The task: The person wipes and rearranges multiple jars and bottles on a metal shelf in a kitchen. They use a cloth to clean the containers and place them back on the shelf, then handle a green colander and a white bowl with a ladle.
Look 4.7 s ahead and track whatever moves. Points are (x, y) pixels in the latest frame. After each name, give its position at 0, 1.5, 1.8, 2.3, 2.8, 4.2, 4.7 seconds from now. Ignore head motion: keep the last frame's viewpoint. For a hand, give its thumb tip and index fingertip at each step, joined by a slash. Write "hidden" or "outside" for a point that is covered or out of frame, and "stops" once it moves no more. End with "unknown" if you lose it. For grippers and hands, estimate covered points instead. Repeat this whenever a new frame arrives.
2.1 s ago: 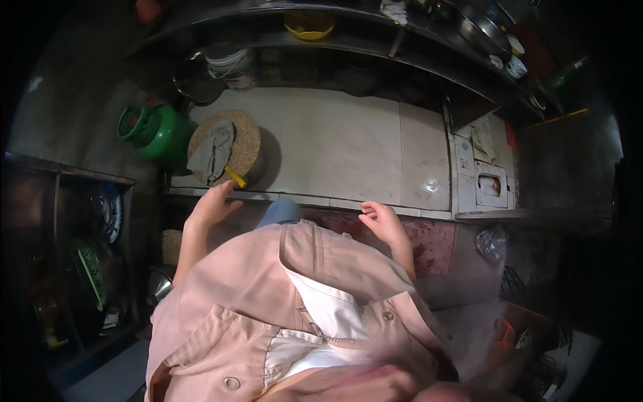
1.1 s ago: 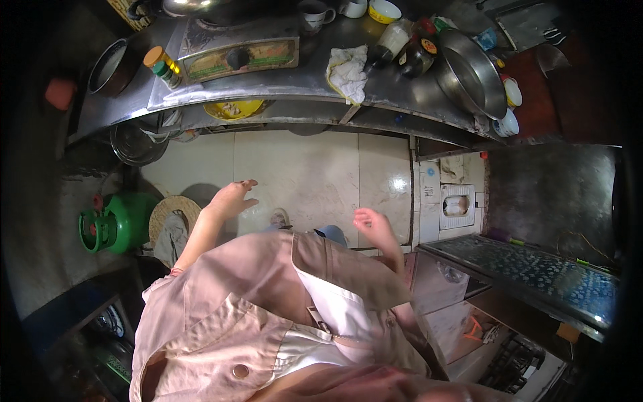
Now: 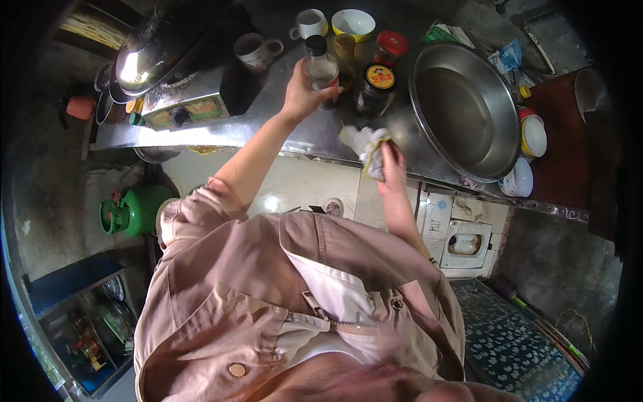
white cloth with yellow edge: (367, 147) (289, 79) (320, 127) (350, 132) (357, 134) (304, 121) (356, 145)
black-capped sauce bottle with red label: (320, 68) (190, 207) (207, 164) (252, 92) (257, 88) stops
slim gold-capped bottle: (345, 58) (345, 58) (345, 58) (345, 58) (345, 58) (302, 165) (235, 131)
left hand: (338, 90)/(314, 61) (194, 213)/(176, 196) (212, 178)/(197, 157) (264, 106)/(246, 91) (313, 134)/(287, 104) (301, 175)/(297, 151) (250, 135)/(230, 121)
right hand: (381, 142)/(378, 135) (269, 93)/(272, 76) (303, 140)/(305, 121) (341, 142)/(349, 126) (351, 145)/(360, 128) (309, 131)/(300, 135) (351, 137)/(353, 132)

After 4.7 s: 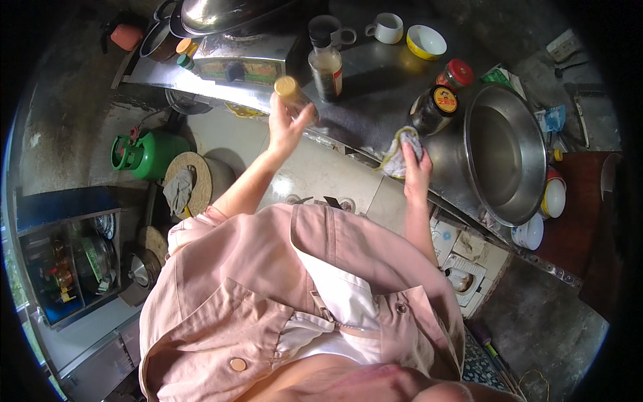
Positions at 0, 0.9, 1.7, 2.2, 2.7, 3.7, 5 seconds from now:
white cloth with yellow edge: (400, 153) (429, 193) (396, 125) (416, 162) (410, 149) (439, 208) (421, 126)
slim gold-capped bottle: (295, 102) (299, 86) stops
dark jar with orange-labelled lid: (433, 111) (433, 109) (396, 145) (395, 127) (382, 121) (373, 87) (373, 87)
red-lidded jar with red label: (454, 76) (454, 76) (454, 76) (454, 76) (454, 76) (455, 77) (282, 159)
left hand: (313, 109)/(296, 90) (439, 142)/(420, 90) (404, 166)/(415, 129) (401, 154)/(390, 100) (386, 138)/(377, 94) (459, 98)/(444, 68) (300, 168)/(279, 145)
right hand: (405, 143)/(406, 139) (447, 189)/(447, 184) (411, 133)/(422, 119) (410, 134)/(406, 115) (428, 137)/(426, 135) (462, 204)/(460, 199) (381, 121)/(421, 94)

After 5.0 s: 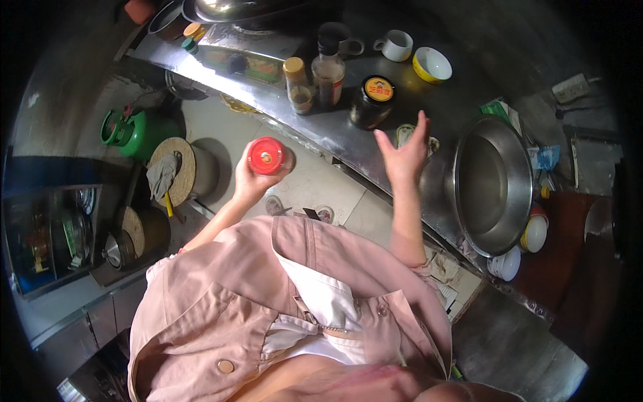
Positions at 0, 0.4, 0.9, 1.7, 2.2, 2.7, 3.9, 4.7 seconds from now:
dark jar with orange-labelled lid: (373, 103) (370, 91) (368, 100) (213, 178) (125, 259) (106, 291) (84, 255) (57, 264)
red-lidded jar with red label: (269, 158) (201, 182) (142, 228) (165, 325) (162, 374) (141, 366) (36, 281) (38, 284)
left hand: (286, 171)/(269, 143) (222, 186)/(201, 169) (162, 224)/(146, 216) (171, 314)/(163, 321) (160, 371)/(160, 371) (139, 362)/(139, 365) (37, 282)/(37, 291) (40, 284)/(38, 287)
right hand: (376, 135)/(421, 114) (340, 104)/(389, 99) (331, 112)/(371, 113) (211, 214)/(202, 184) (135, 279)/(119, 265) (114, 304)/(102, 294) (88, 267)/(82, 255) (61, 274)/(55, 260)

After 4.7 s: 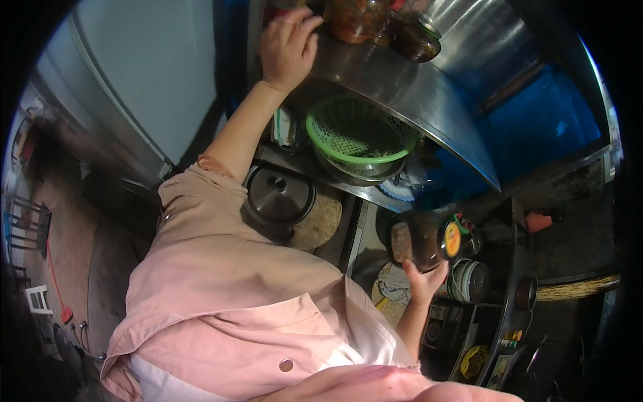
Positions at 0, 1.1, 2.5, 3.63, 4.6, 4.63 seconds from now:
dark jar with orange-labelled lid: (424, 240) (399, 37) (419, 38) stops
left hand: (318, 34)/(314, 16) (311, 45)/(300, 56) (321, 46)/(313, 55) (404, 385)/(413, 379) (477, 400)/(478, 398) (479, 401)/(480, 400)
right hand: (405, 262)/(433, 238) (398, 54)/(414, 53) (402, 212)/(409, 202) outside outside outside

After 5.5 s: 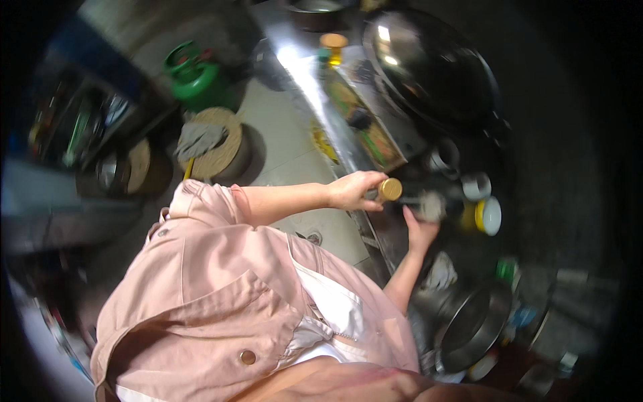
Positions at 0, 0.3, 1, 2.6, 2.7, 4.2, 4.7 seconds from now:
black-capped sauce bottle with red label: (426, 205) (366, 221) (96, 216) (59, 153) (58, 152) (71, 123) (70, 127)
slim gold-capped bottle: (383, 190) (238, 204) (96, 276) hidden hidden hidden hidden
left hand: (379, 210)/(388, 185) (245, 220)/(242, 195) (98, 274)/(98, 272) unknown
right hand: (405, 207)/(424, 195) (359, 226)/(384, 202) (114, 215)/(110, 193) (69, 151)/(71, 143) (68, 151)/(69, 143) (81, 126)/(84, 115) (78, 128)/(84, 116)

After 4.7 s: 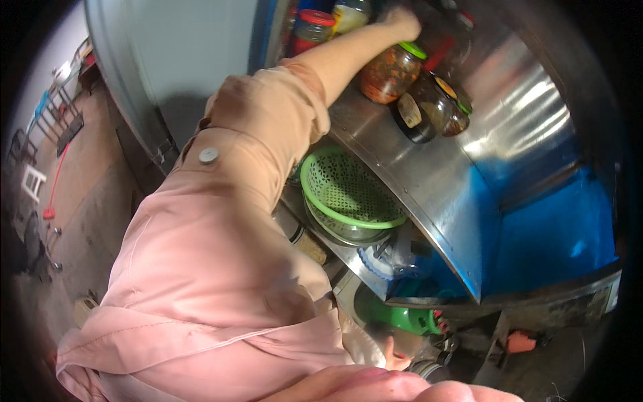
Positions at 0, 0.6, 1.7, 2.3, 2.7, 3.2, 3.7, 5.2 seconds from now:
black-capped sauce bottle with red label: (402, 342) (403, 334) (399, 339) (417, 323) (398, 308) (397, 312) (399, 299) (361, 50)
green-lidded pickle jar: (392, 72) (392, 72) (392, 72) (395, 70) (396, 70) (391, 70) (393, 67) (392, 53)
left hand: (405, 22)/(401, 23) (420, 21)/(406, 18) (412, 33)/(398, 27) (375, 96)/(368, 45) (375, 104)/(358, 51) (379, 104)/(358, 60) (382, 92)/(364, 50) (313, 95)/(310, 93)
right hand: (388, 335)/(408, 335) (388, 329)/(407, 331) (387, 334)/(407, 333) (389, 319)/(416, 315) (371, 308)/(407, 297) (373, 309)/(402, 301) (371, 299)/(406, 286) (334, 69)/(366, 64)

